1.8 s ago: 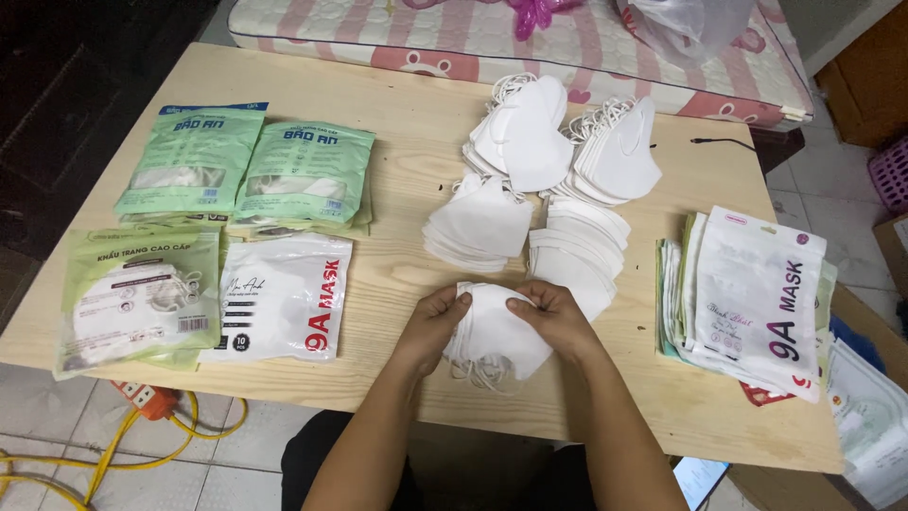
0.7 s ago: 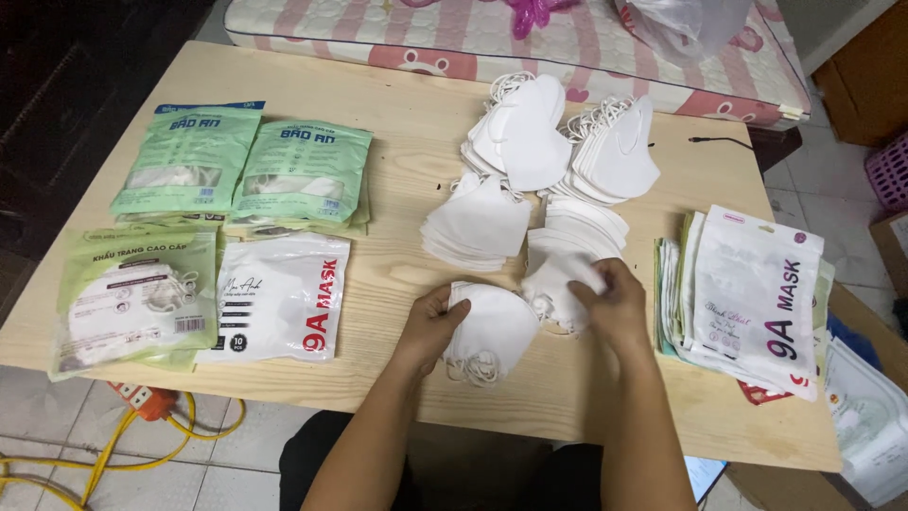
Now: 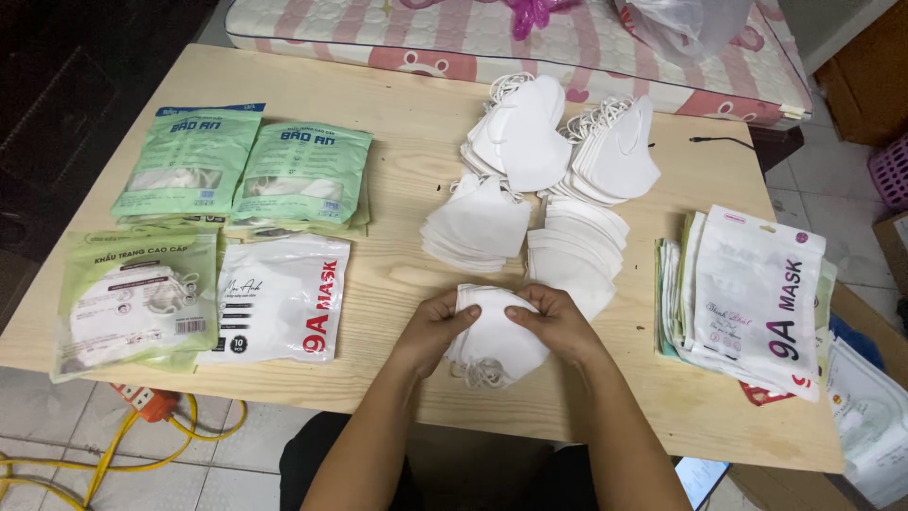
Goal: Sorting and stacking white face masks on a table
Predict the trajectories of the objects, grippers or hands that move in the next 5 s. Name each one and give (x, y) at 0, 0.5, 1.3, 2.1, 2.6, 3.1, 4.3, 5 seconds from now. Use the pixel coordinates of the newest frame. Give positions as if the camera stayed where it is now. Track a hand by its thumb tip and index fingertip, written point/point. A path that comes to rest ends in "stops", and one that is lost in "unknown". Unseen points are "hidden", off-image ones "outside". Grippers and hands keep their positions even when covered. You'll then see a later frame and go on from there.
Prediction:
stack of white face masks: (497, 335) (499, 341) (496, 336) (499, 334) (496, 340) (493, 334) (482, 337) (472, 334)
white face mask: (572, 275) (561, 279) (560, 287) (506, 330) (502, 338) (499, 331) hidden hidden
white face mask: hidden hidden hidden (570, 270) (559, 276) (557, 287) (501, 322) hidden
left hand: (485, 309)/(489, 296) (484, 314)/(485, 308) (482, 310)/(483, 298) (476, 304)/(480, 292) (480, 315)/(483, 295) (476, 306)/(477, 291) (470, 301)/(472, 291) (451, 312)/(453, 290)
right hand: (508, 310)/(512, 306) (564, 288)/(580, 264) (578, 276)/(583, 266) (518, 309)/(520, 300) (566, 287)/(581, 268) (578, 281)/(584, 275) (521, 293)/(521, 289) (523, 370)/(502, 302)

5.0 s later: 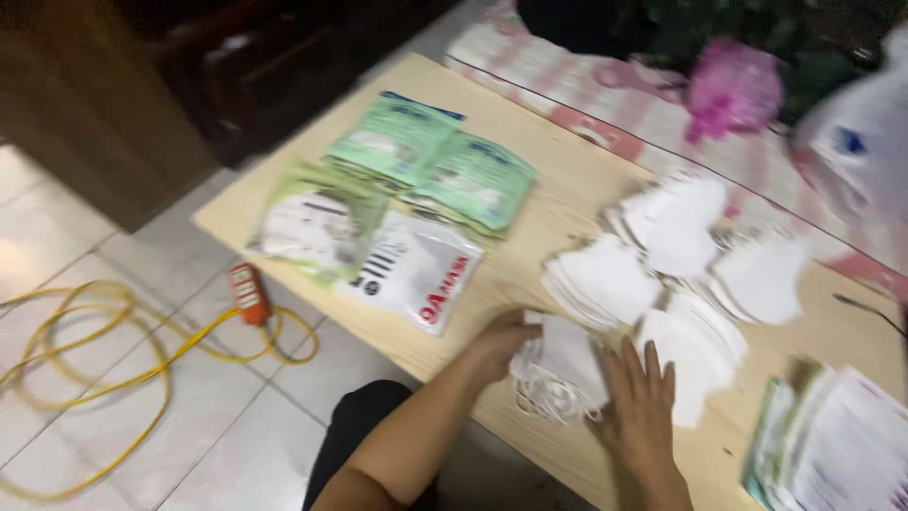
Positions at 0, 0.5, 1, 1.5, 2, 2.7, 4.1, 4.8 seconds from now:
stack of white face masks: (560, 366) (586, 362) (589, 380) (612, 385) (578, 356) (573, 370) (570, 385) (572, 383)
left hand: (550, 337)/(556, 321) (539, 313)/(550, 295) (565, 325)/(575, 316) (554, 310)/(573, 327) (569, 345)/(576, 320) (560, 315)/(572, 338) (565, 314)/(570, 340) (566, 313)/(565, 342)
right hand: (590, 422)/(604, 348) (604, 394)/(598, 372) (581, 400)/(587, 382) (621, 393)/(631, 367) (642, 381)/(655, 349) (565, 385)/(580, 369) (593, 388)/(606, 353) (595, 388)/(594, 361)

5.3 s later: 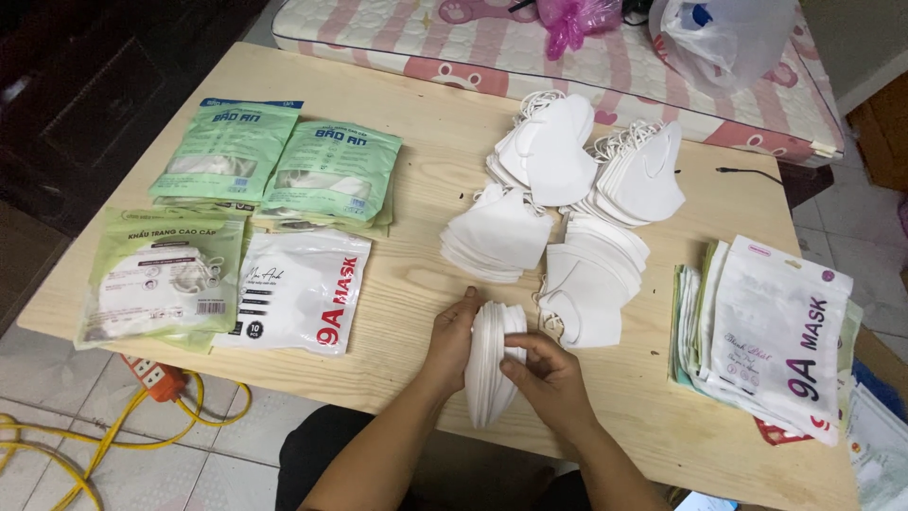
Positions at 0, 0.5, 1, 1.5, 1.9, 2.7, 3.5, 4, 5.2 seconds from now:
stack of white face masks: (494, 362) (496, 363) (496, 364) (497, 365) (497, 366) (497, 366) (499, 367) (499, 371) (519, 338)
left hand: (473, 288)/(485, 313) (476, 288)/(492, 308) (477, 290)/(491, 316) (477, 290)/(486, 319) (479, 290)/(494, 313) (477, 291)/(489, 317) (479, 291)/(490, 316) (480, 292)/(489, 319) (494, 355)/(507, 319)
right hand: (504, 364)/(505, 343) (499, 368)/(502, 337) (508, 360)/(504, 334) (504, 361)/(502, 333) (514, 357)/(513, 317) (503, 370)/(505, 337) (508, 360)/(507, 327) (512, 358)/(510, 334) (548, 364)/(551, 334)

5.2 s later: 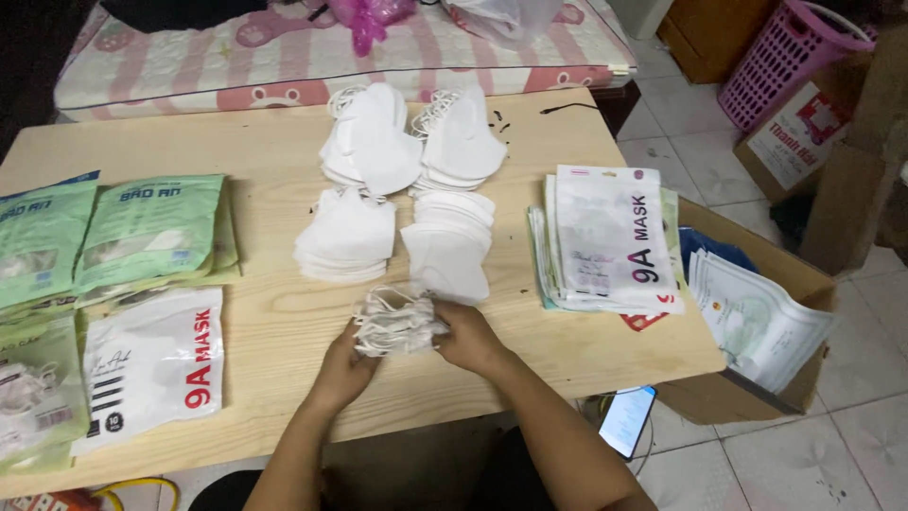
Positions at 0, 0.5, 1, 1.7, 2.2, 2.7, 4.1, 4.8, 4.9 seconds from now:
stack of white face masks: (394, 325) (244, 289) (240, 293) (177, 307) (278, 300) (470, 293) (426, 341) (371, 358) (364, 371)
white 9A MASK pouch with purple lettering: (613, 237) (617, 238) (603, 240) (350, 365) (364, 373) (384, 363) (323, 360) (349, 380) (358, 383)
left hand: (381, 350)/(382, 312) (260, 320)/(243, 294) (249, 322)/(239, 296) (192, 339)/(182, 317) (276, 332)/(266, 299) (363, 428)/(376, 372) (383, 366)/(375, 321) (421, 390)/(418, 338) (434, 407)/(444, 357)
right hand: (425, 339)/(419, 310) (584, 307)/(574, 263) (590, 301)/(587, 292) (392, 284)/(385, 281) (378, 283)/(370, 268) (462, 300)/(483, 275) (421, 364)/(422, 345) (407, 372)/(404, 355) (404, 372)/(399, 355)

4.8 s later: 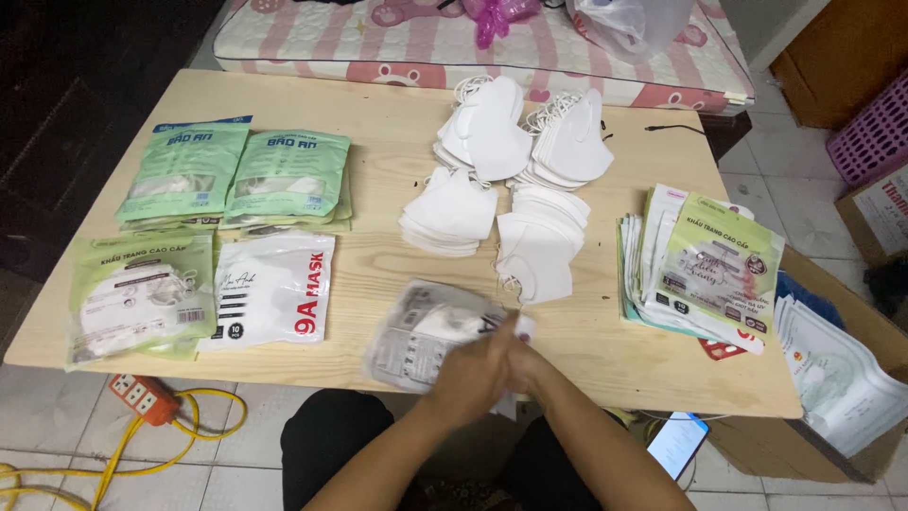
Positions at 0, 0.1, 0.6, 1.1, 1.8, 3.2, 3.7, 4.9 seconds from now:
stack of white face masks: (454, 326) (447, 336) (456, 390) (450, 351) (409, 378) (245, 300) stops
white 9A MASK pouch with purple lettering: (437, 341) (446, 344) (477, 392) (477, 331) (426, 355) (268, 292) stops
white face mask: (536, 261) (536, 261) (536, 261) (536, 261) (536, 261) (536, 261) (534, 255) (481, 315)
left hand: (503, 363)/(511, 315) (513, 382)/(534, 338) (468, 358)/(470, 350) (413, 320)/(423, 325) (368, 323)/(373, 309) (315, 352)/(295, 330) (470, 280)/(468, 267) (459, 292)/(472, 295)
right hand: (488, 346)/(486, 330) (487, 345)/(483, 329) (497, 339)/(482, 328) (509, 327)/(521, 301) (455, 353)/(451, 331) (342, 289)/(363, 298) (542, 269)/(568, 245) (536, 260)/(551, 227)

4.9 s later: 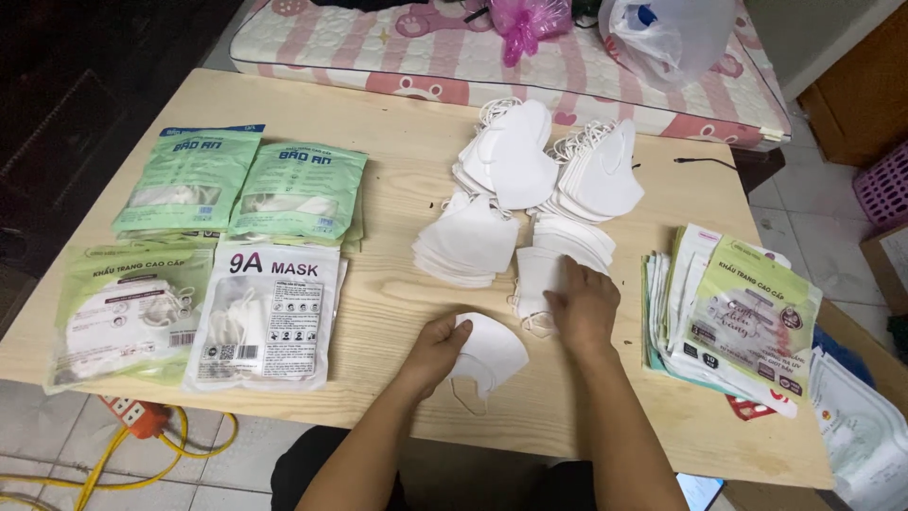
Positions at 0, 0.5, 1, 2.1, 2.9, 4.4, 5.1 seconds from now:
white face mask: (490, 353) (481, 349) (461, 351) (484, 355) (484, 360) (470, 354) (481, 352)
white face mask: (543, 284) (545, 295) (506, 352) (492, 351) hidden hidden hidden
white face mask: hidden hidden (557, 278) (545, 288) (501, 353) hidden hidden
white face mask: hidden hidden hidden hidden (558, 277) (511, 334) (490, 343)
left hand: (467, 324)/(480, 327) (455, 316)/(471, 315) (460, 311)/(477, 312) (471, 317)/(482, 324) (466, 314)/(479, 317) (460, 314)/(471, 312) (457, 314)/(468, 310)
right hand: (549, 294)/(568, 260) (562, 287)/(565, 281) (521, 325)/(514, 316) (550, 297)/(572, 279) (503, 329)/(504, 322) (528, 314)/(528, 305) (497, 332)/(501, 323)

